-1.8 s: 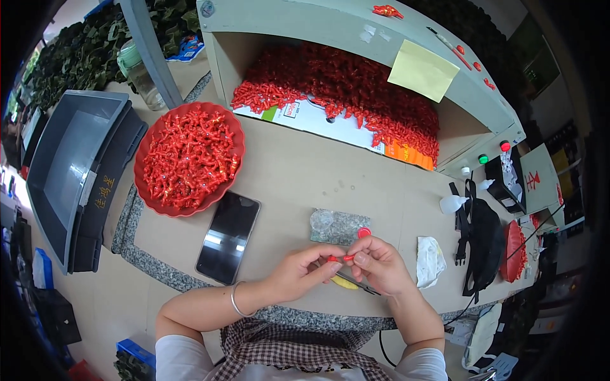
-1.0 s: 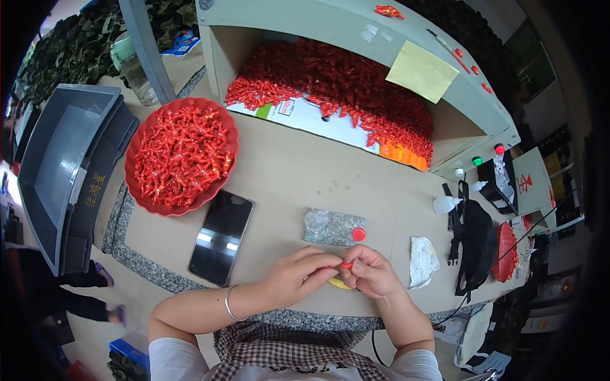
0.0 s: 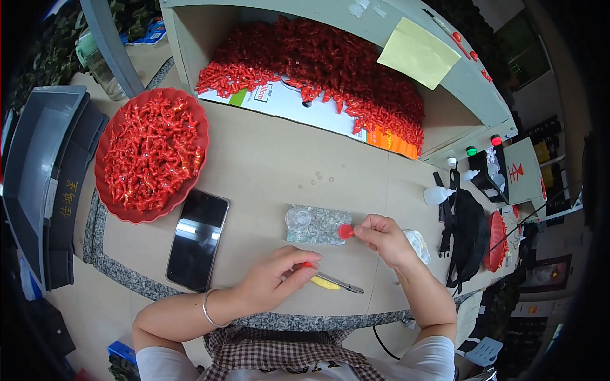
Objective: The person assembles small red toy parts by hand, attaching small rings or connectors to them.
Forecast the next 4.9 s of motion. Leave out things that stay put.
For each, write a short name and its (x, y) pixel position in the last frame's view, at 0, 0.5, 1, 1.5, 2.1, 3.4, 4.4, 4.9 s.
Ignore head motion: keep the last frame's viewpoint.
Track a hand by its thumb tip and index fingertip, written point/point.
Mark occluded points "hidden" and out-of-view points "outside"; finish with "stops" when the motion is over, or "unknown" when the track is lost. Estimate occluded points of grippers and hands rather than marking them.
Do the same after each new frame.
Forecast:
small red toy limb: (352, 232) (353, 231) (354, 229) (333, 270) (325, 271) (320, 266) (318, 263) (318, 261)

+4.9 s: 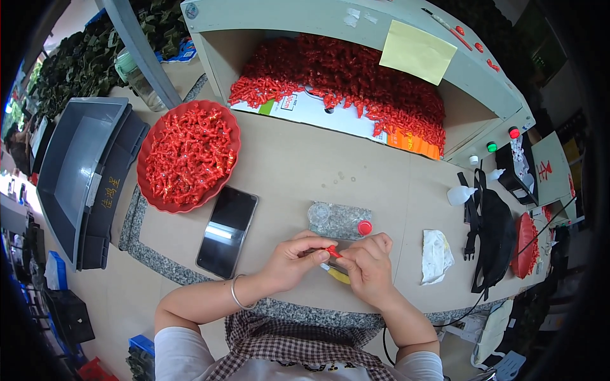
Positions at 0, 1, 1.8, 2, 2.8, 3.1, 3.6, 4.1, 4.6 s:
red toy figure body: (330, 250) (330, 247) (334, 250) (334, 252) (329, 258) (330, 262) (328, 266) (326, 271) (326, 271)
small red toy limb: hidden hidden hidden hidden hidden hidden hidden (359, 261) (379, 232)
left hand: (326, 256)/(334, 243) (325, 252)/(334, 239) (329, 259)/(336, 238) (333, 263)/(340, 235) (327, 270)/(334, 251) (330, 273)/(338, 259) (333, 267)/(341, 262) (334, 264)/(341, 262) (333, 261)/(341, 260)
right hand: (340, 258)/(343, 256) (340, 259)/(346, 255) (345, 252)/(348, 239) (349, 253)/(352, 240) (402, 135)/(404, 132) (417, 149)/(419, 143) (341, 276)/(344, 266) (361, 270)/(362, 262) (381, 233)/(383, 230)

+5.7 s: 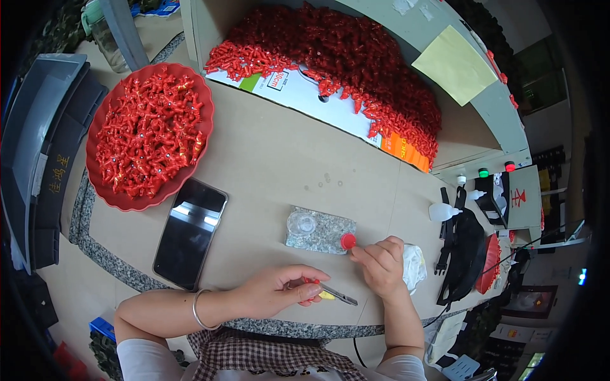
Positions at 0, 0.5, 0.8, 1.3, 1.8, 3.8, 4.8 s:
red toy figure body: (310, 287) (313, 285) (312, 278) (306, 267) (310, 268) (303, 266) (309, 260)
small red toy limb: (352, 251) (350, 250) (351, 249) (356, 261) (322, 280) (316, 270) (323, 262)
left hand: (312, 289)/(326, 280) (313, 287)/(327, 278) (314, 283)/(325, 273) (307, 270)/(318, 254) (305, 269)/(318, 255) (304, 271)/(313, 260) (308, 270)/(316, 241)
right hand: (354, 257)/(356, 249) (356, 259)/(355, 248) (356, 259)/(356, 249) (362, 261)/(360, 261) (323, 283)/(329, 279) (313, 275)/(319, 270) (324, 267)/(326, 261)

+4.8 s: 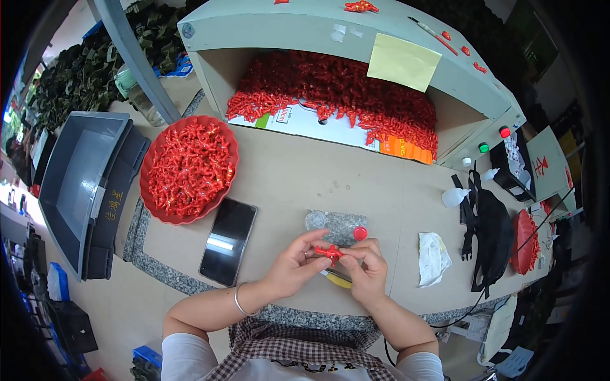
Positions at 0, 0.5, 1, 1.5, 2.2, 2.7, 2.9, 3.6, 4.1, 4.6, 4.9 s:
red toy figure body: (327, 251) (322, 248) (308, 237) hidden hidden hidden hidden hidden hidden hidden hidden
small red toy limb: (339, 253) (336, 249) (322, 240) hidden hidden hidden hidden hidden hidden hidden hidden
red toy figure body: hidden hidden hidden hidden hidden (364, 234) (350, 267) (329, 275) stops
left hand: (326, 260)/(330, 235) (320, 257)/(324, 236) (308, 249)/(308, 221) (226, 173)/(221, 146) (304, 109)/(303, 102) (359, 238)/(367, 226) (351, 275)/(361, 259) (326, 277)/(339, 270) stops
right hand: (341, 257)/(343, 252) (374, 247)/(371, 240) (392, 231)/(388, 231) (393, 231)/(391, 228) (392, 231)/(395, 220) (386, 248)/(391, 237) (359, 269)/(362, 264) (335, 82)/(341, 69) (326, 86)/(324, 78) (333, 79)/(337, 64) (331, 88)/(336, 75)

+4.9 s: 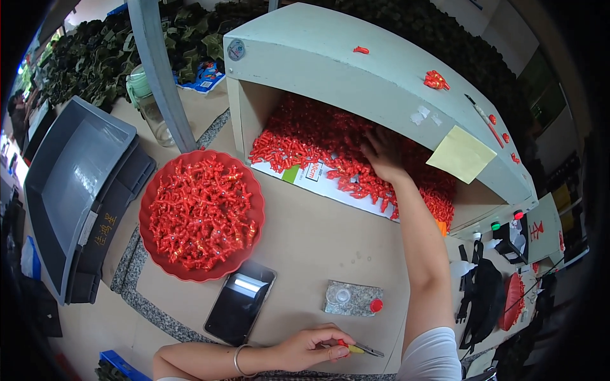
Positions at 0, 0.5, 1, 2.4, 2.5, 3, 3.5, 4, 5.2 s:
red toy figure body: (341, 345) (342, 346) (345, 339) (342, 341) (341, 344) (338, 340) (336, 335) (335, 334) (339, 329)
small red toy limb: hidden hidden hidden (354, 336) (350, 337) (357, 335) (380, 304) stops
left hand: (342, 350)/(354, 342) (342, 350)/(354, 343) (342, 345)/(355, 335) (344, 335)/(350, 328) (343, 337)/(349, 332) (342, 340)/(347, 335) (339, 343)/(346, 329) (338, 343)/(346, 330) (338, 336)/(346, 324)
right hand: (362, 146)/(367, 131) (386, 164)/(393, 152) (391, 187)/(391, 182) (361, 332)/(350, 315) (357, 335)/(348, 319) (363, 340)/(365, 334) (387, 302)/(387, 305) (385, 303)/(386, 306) (389, 299)/(391, 302)

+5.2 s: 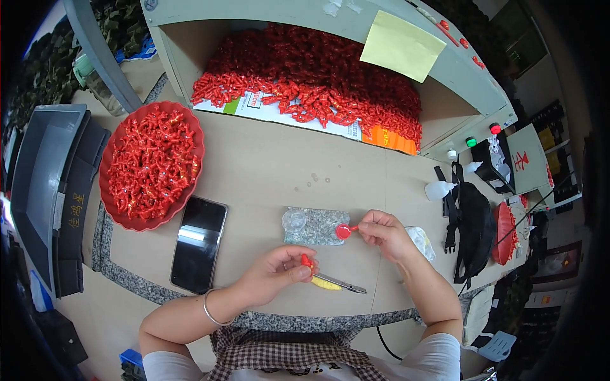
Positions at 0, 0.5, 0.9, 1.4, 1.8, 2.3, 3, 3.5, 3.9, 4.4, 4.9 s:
small red toy limb: (354, 229) (329, 275) (322, 275) (317, 271) (319, 269) (315, 268) (316, 266) (319, 264) (316, 261) stops
right hand: (361, 224)/(364, 229) (338, 282)/(341, 276) (327, 283)/(333, 276) (324, 274)/(327, 274) (323, 274)/(328, 269) (330, 276)/(324, 269) (327, 272)/(324, 266) (324, 266)/(327, 264) (321, 263)/(325, 261) stops

